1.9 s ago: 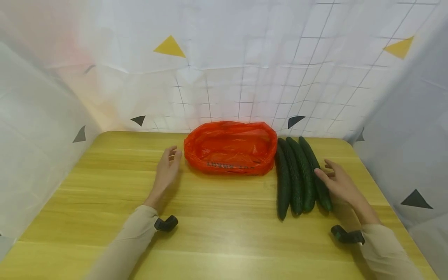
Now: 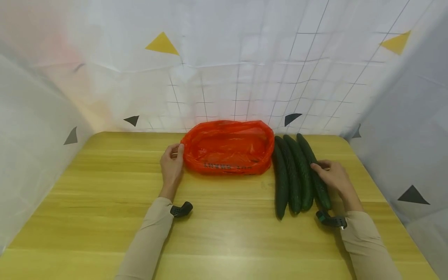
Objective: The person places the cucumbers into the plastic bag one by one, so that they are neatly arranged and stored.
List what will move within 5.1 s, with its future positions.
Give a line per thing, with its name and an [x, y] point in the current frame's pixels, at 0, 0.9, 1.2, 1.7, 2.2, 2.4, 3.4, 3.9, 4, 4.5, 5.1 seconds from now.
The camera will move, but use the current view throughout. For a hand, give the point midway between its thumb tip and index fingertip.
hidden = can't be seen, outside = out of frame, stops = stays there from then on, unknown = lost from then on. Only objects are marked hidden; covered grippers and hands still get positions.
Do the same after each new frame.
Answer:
long straight dark green cucumber: [315, 170] [321, 162] [326, 155] [331, 144] [335, 133] [338, 130] [334, 117] [327, 114] [324, 114] [308, 116] [285, 120]
right hand: [319, 163] [329, 155] [334, 150] [339, 144] [338, 137] [340, 135] [332, 124] [320, 122] [317, 122] [301, 122] [288, 124]

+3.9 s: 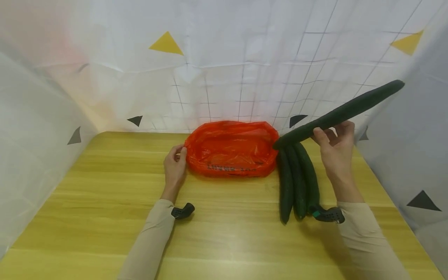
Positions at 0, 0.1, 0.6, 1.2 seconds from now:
long straight dark green cucumber: [335, 117] [333, 117] [315, 119] [292, 122]
right hand: [327, 124] [324, 125] [307, 124] [293, 126]

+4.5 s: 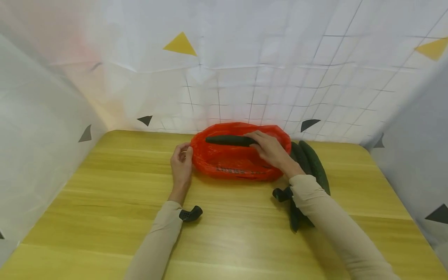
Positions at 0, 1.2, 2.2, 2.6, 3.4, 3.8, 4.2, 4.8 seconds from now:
right hand: [252, 141] [248, 140] [248, 139] [248, 140] [251, 141] [255, 139] [261, 138] [269, 144]

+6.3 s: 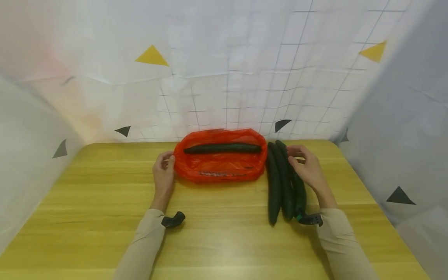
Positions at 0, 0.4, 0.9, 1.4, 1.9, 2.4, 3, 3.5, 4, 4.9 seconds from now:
thick curved dark green cucumber: [298, 180] [298, 180] [298, 180] [298, 180] [298, 180] [294, 179] [292, 179] [290, 180] [290, 180] [294, 165]
right hand: [293, 153] [298, 154] [300, 159] [298, 165] stops

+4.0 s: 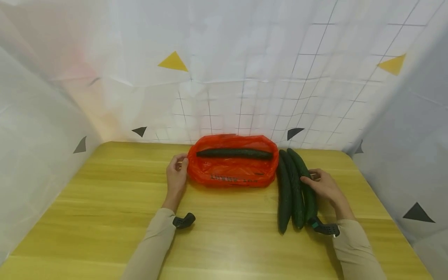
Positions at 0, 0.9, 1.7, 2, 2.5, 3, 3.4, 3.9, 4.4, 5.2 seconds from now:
thick curved dark green cucumber: [308, 186] [314, 173] [323, 160] [324, 158] [328, 151] [328, 145] [327, 140] [321, 133] [317, 128] [300, 129]
right hand: [309, 174] [321, 165] [330, 156] [332, 154] [335, 149] [335, 145] [335, 140] [327, 135] [322, 131] [305, 132]

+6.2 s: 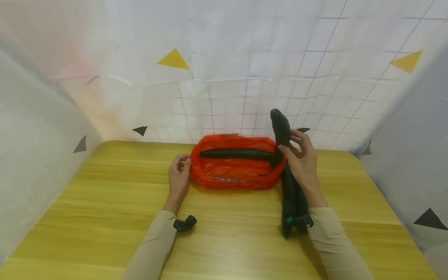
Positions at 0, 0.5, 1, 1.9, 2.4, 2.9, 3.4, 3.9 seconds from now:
thick curved dark green cucumber: hidden [271, 138] [260, 141] [245, 148] [243, 147] [240, 152] stops

